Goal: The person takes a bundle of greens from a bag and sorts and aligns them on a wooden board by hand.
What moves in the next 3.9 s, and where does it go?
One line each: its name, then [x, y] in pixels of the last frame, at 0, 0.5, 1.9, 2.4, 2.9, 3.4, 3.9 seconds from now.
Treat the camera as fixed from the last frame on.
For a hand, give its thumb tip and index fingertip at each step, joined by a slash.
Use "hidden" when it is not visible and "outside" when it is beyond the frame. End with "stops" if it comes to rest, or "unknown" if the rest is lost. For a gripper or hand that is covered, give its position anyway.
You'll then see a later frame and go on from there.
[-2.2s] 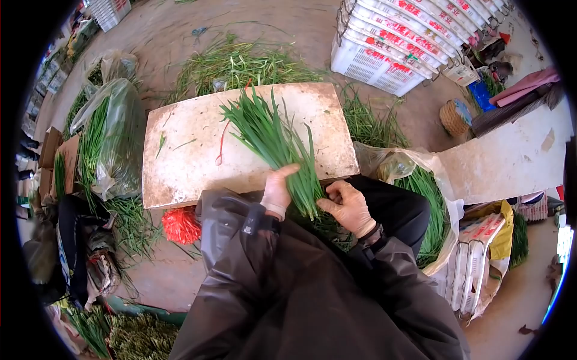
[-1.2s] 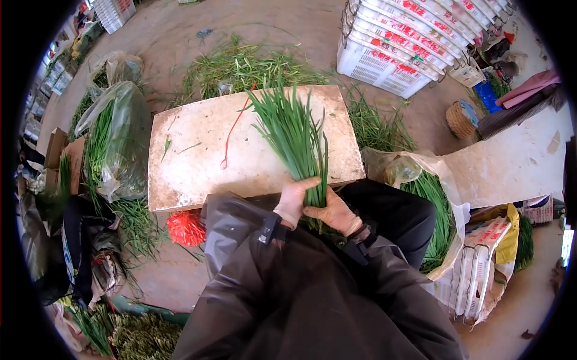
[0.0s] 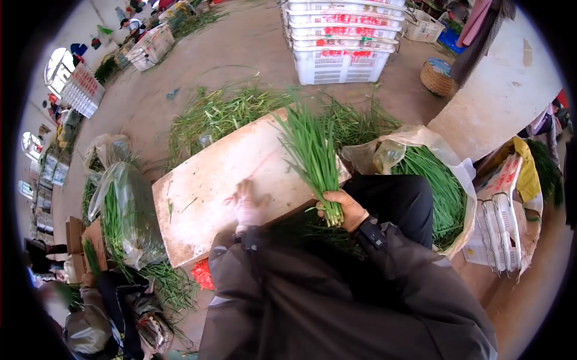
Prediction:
bundle of long green chives: [315, 162] [279, 144] [254, 169] [253, 169] [256, 168] [252, 170] [251, 170]
red tying string: [259, 166] [260, 179] [293, 157] stops
left hand: [267, 198]/[247, 180] [273, 204]/[255, 185] [252, 198]/[243, 194] [248, 191]/[236, 191] [258, 198]/[236, 187] stops
right hand: [326, 195]/[315, 193] [287, 189]/[283, 173] [281, 183]/[283, 167] [279, 180]/[282, 170] [277, 193]/[282, 190] [272, 190]/[280, 190] [275, 186]/[283, 181]

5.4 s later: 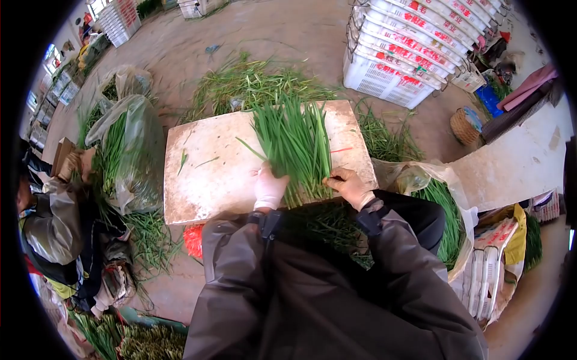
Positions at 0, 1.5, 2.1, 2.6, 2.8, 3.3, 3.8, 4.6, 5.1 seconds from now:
left hand: [289, 177]/[268, 162] [305, 178]/[293, 153] [307, 178]/[314, 163] [306, 183]/[312, 169] [306, 183]/[312, 169] [305, 179]/[306, 174] [303, 176]/[304, 171] [308, 181]/[297, 152] unknown
right hand: [326, 180]/[325, 180] [319, 188]/[320, 186] [321, 191]/[321, 187] [330, 198]/[327, 196] [330, 211]/[328, 207] [335, 195]/[331, 202] [319, 187]/[315, 192] [324, 225]/[326, 227] [311, 212]/[311, 214]

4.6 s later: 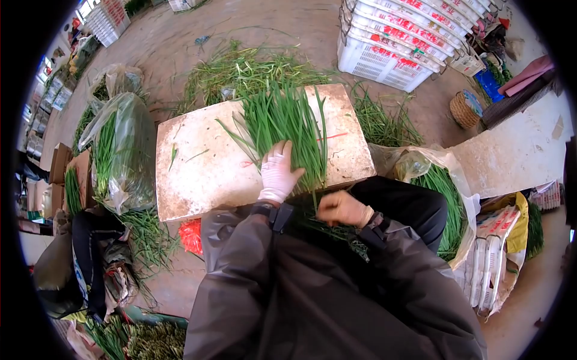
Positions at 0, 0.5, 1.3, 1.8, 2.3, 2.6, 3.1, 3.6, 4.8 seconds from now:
right hand: [318, 217]/[321, 218] [306, 203]/[306, 204] [328, 216]/[335, 215] [323, 184]/[329, 181] [305, 187]/[313, 184] [311, 180]/[317, 181] [313, 177]/[320, 178] [301, 175]/[309, 176] [313, 214]/[318, 210]

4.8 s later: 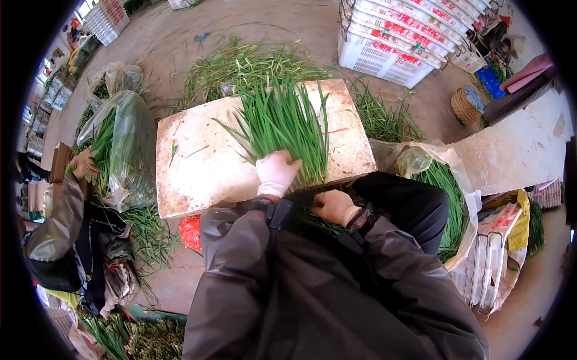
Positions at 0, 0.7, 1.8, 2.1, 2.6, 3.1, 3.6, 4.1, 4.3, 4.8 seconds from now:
left hand: [300, 162]/[287, 162] [290, 151]/[285, 151] [301, 161]/[286, 139] [283, 150]/[264, 135] [286, 165]/[285, 144] [285, 161]/[281, 142] [283, 161]/[281, 143] [283, 157]/[274, 139] [284, 160]/[277, 140] [280, 161]/[282, 146]
right hand: [313, 209]/[318, 206] [299, 215]/[296, 204] [318, 165]/[315, 147] [318, 166]/[316, 146] [319, 166]/[317, 146] [315, 159]/[320, 146] [314, 157]/[324, 151] [320, 159]/[324, 147] [310, 162]/[310, 153] [302, 171]/[301, 164]

